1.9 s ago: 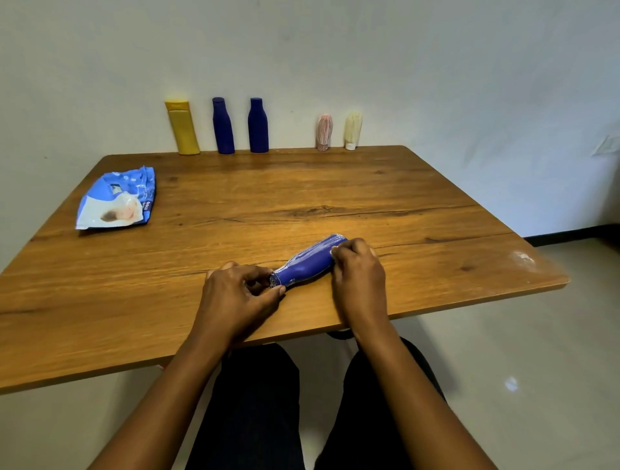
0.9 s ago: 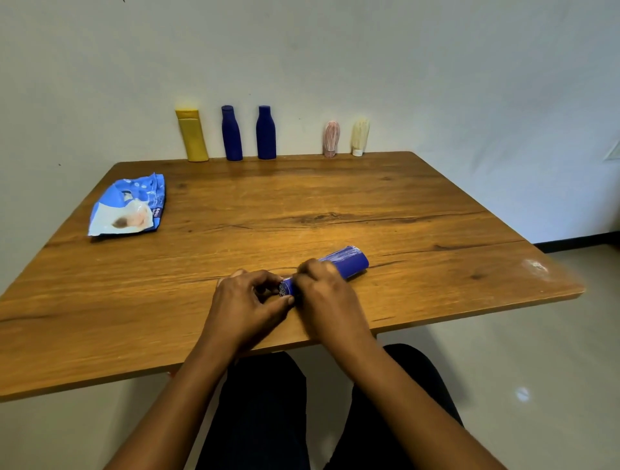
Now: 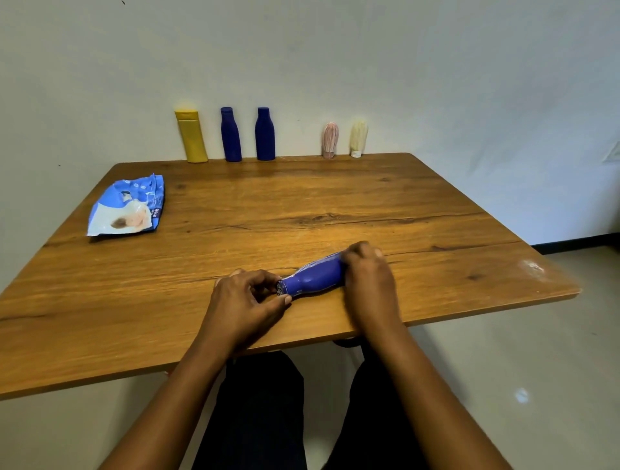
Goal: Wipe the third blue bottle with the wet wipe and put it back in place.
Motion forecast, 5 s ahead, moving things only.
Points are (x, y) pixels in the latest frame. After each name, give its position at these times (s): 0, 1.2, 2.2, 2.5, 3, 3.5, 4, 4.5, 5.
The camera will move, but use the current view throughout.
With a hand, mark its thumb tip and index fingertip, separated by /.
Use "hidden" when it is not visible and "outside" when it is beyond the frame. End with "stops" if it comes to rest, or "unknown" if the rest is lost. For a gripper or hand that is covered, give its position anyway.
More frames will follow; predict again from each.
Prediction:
blue plastic bottle: (320, 275) (343, 265) (321, 275) (322, 276) (315, 276) (337, 271) (339, 263) (321, 278) (325, 278)
left hand: (289, 297)/(281, 274) (289, 302)/(283, 280) (292, 300)/(284, 279) (293, 289)/(283, 287) (294, 304)/(287, 279) (289, 305)/(287, 280) stops
right hand: (346, 268)/(340, 258) (308, 281)/(299, 267) (354, 264)/(347, 253) (354, 267)/(348, 250) (318, 294)/(313, 263) (290, 312)/(287, 288) (315, 300)/(308, 270) (339, 278)/(334, 255) (357, 266)/(354, 248)

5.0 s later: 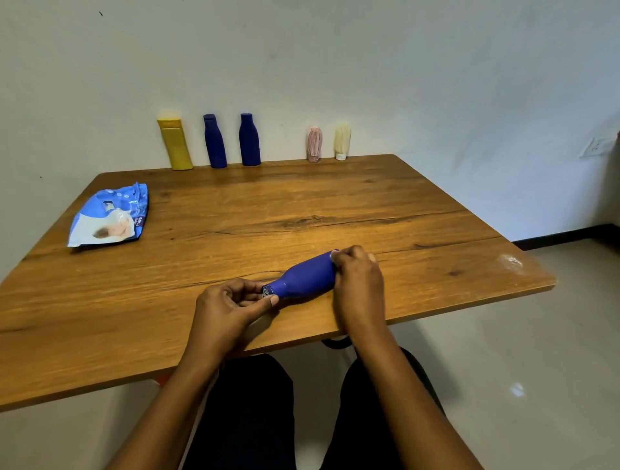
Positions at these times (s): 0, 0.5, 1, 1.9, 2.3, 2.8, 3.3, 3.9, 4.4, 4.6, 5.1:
white wet wipe: (334, 253) (276, 282) (297, 274) (336, 260) (368, 244) (305, 268) (331, 258) (279, 281) (316, 271) (330, 267) (361, 258)
left hand: (275, 301)/(268, 286) (273, 300)/(269, 291) (274, 302)/(268, 288) (270, 298)/(272, 267) (276, 298)/(269, 269) (278, 305)/(268, 278) (278, 308)/(270, 278) (278, 306)/(273, 280) (279, 308)/(272, 279) stops
right hand: (339, 266)/(335, 248) (277, 320)/(271, 291) (308, 282)/(300, 261) (340, 274)/(335, 255) (372, 255)/(372, 232) (304, 297)/(302, 269) (334, 271)/(330, 251) (279, 317)/(274, 289) (320, 291)/(318, 266) (297, 306)/(296, 277) (369, 267)/(366, 247)

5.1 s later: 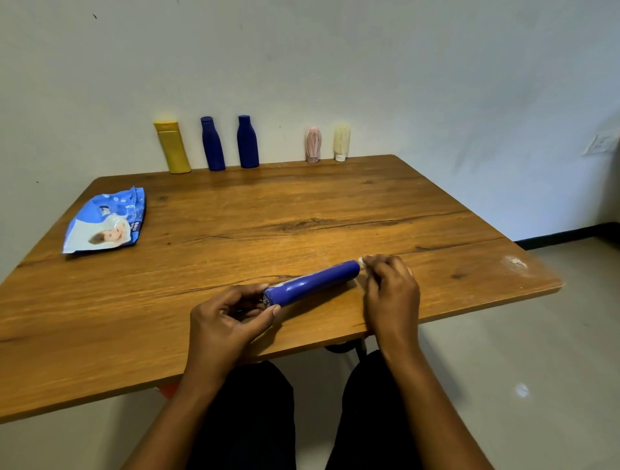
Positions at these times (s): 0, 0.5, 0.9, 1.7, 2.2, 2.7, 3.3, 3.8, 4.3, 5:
blue plastic bottle: (313, 282) (303, 286) (306, 285) (308, 279) (310, 273) (306, 273) (307, 270) (313, 273) (300, 274) (301, 283)
white wet wipe: (361, 264) (309, 275) (314, 273) (367, 267) (285, 293) hidden hidden hidden hidden hidden
left hand: (274, 314)/(267, 283) (276, 317)/(269, 287) (276, 317)/(268, 288) (276, 313)/(272, 286) (278, 311)/(270, 293) stops
right hand: (369, 272)/(366, 252) (308, 308)/(308, 278) (316, 300)/(314, 275) (369, 269)/(369, 255) (289, 309)/(285, 289) (297, 304)/(293, 286) (294, 305)/(288, 289) (276, 320)/(269, 301) (297, 294)/(290, 275) (314, 270)/(308, 259)

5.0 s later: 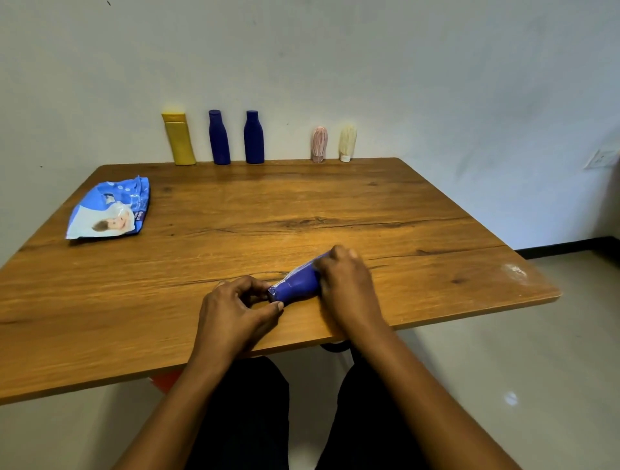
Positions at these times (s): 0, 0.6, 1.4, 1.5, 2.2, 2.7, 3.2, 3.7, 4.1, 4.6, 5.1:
blue plastic bottle: (304, 279) (318, 265) (311, 274) (312, 275) (309, 275) (313, 275) (307, 273) (299, 272) (316, 257) (297, 277) (306, 273)
white wet wipe: hidden (286, 281) (353, 258) (357, 254) (339, 272) (360, 251) (334, 257) (309, 258) (289, 275) (300, 266) (324, 254)
left hand: (280, 305)/(272, 288) (279, 306)/(274, 290) (280, 304)/(272, 287) (281, 304)/(273, 286) (281, 296)/(272, 284) (280, 297)/(272, 284) (280, 287)/(272, 280) (278, 295)/(269, 270) (281, 300)/(272, 275) (282, 303)/(270, 274) (279, 304)/(267, 272)
right hand: (318, 267)/(312, 256) (291, 310)/(286, 290) (358, 255)/(351, 242) (362, 249)/(355, 236) (335, 277)/(332, 256) (362, 251)/(357, 242) (337, 259)/(333, 246) (316, 267)/(308, 250) (292, 288)/(290, 273) (306, 282)/(301, 263) (330, 262)/(322, 248)

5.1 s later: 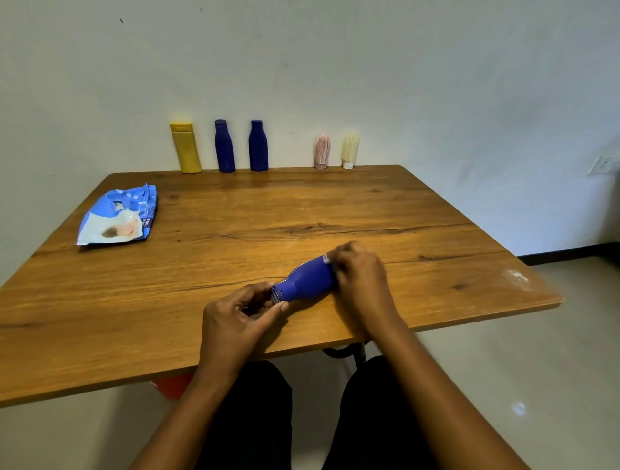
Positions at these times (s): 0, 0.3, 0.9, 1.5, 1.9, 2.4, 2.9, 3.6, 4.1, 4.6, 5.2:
blue plastic bottle: (309, 278) (313, 278) (315, 268) (306, 280) (320, 266) (308, 283) (313, 280) (311, 274) (310, 282) (324, 263) (317, 273)
white wet wipe: (326, 260) (336, 255) (325, 261) (314, 267) (294, 283) (322, 266) (340, 266) (340, 274) (325, 266) (297, 275) (342, 250)
left hand: (283, 309)/(271, 278) (284, 309)/(273, 280) (281, 307)/(272, 281) (284, 308)/(275, 283) (284, 308)/(278, 283) (284, 309)/(275, 284) (282, 309)/(279, 279) (279, 285)/(273, 291) (293, 302)/(280, 280) (292, 301)/(285, 277) (291, 299)/(279, 273)
right hand: (332, 268)/(324, 254) (342, 261)/(335, 248) (300, 294)/(292, 273) (318, 290)/(311, 269) (301, 304)/(293, 281) (328, 282)/(321, 261) (346, 275)/(338, 258) (344, 280)/(339, 267) (330, 280)/(323, 256) (300, 295)/(294, 267) (349, 258)/(342, 241)

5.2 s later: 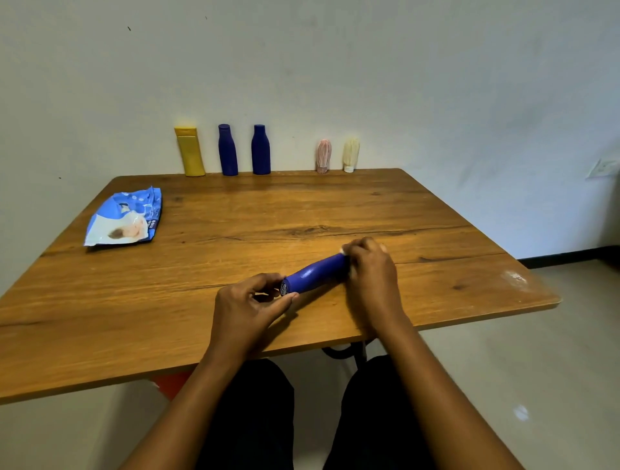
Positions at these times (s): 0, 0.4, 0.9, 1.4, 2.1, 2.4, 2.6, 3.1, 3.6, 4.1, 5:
blue plastic bottle: (320, 272) (317, 273) (317, 271) (316, 270) (303, 274) (312, 273) (296, 276) (298, 276) (308, 258) (315, 251) (316, 249)
white wet wipe: (344, 251) (337, 253) (336, 251) (339, 248) (306, 263) (305, 266) (304, 269) (308, 270) (358, 238) (318, 208) (324, 214)
left hand: (294, 298)/(283, 272) (293, 297)/(283, 271) (292, 296)/(281, 271) (291, 295)/(281, 268) (288, 293)/(279, 269) (291, 296)/(282, 268) (288, 294)/(280, 268) (287, 296)/(280, 266) (290, 274)/(291, 241) (319, 232)/(307, 179) (316, 235)/(305, 185)
right hand: (351, 258)/(344, 242) (343, 263)/(337, 244) (343, 257)/(336, 240) (348, 253)/(342, 239) (309, 273)/(301, 250) (335, 261)/(330, 245) (308, 272)/(299, 255) (315, 278)/(306, 260) (366, 242)/(357, 230) (331, 207)/(312, 193) (338, 212)/(317, 208)

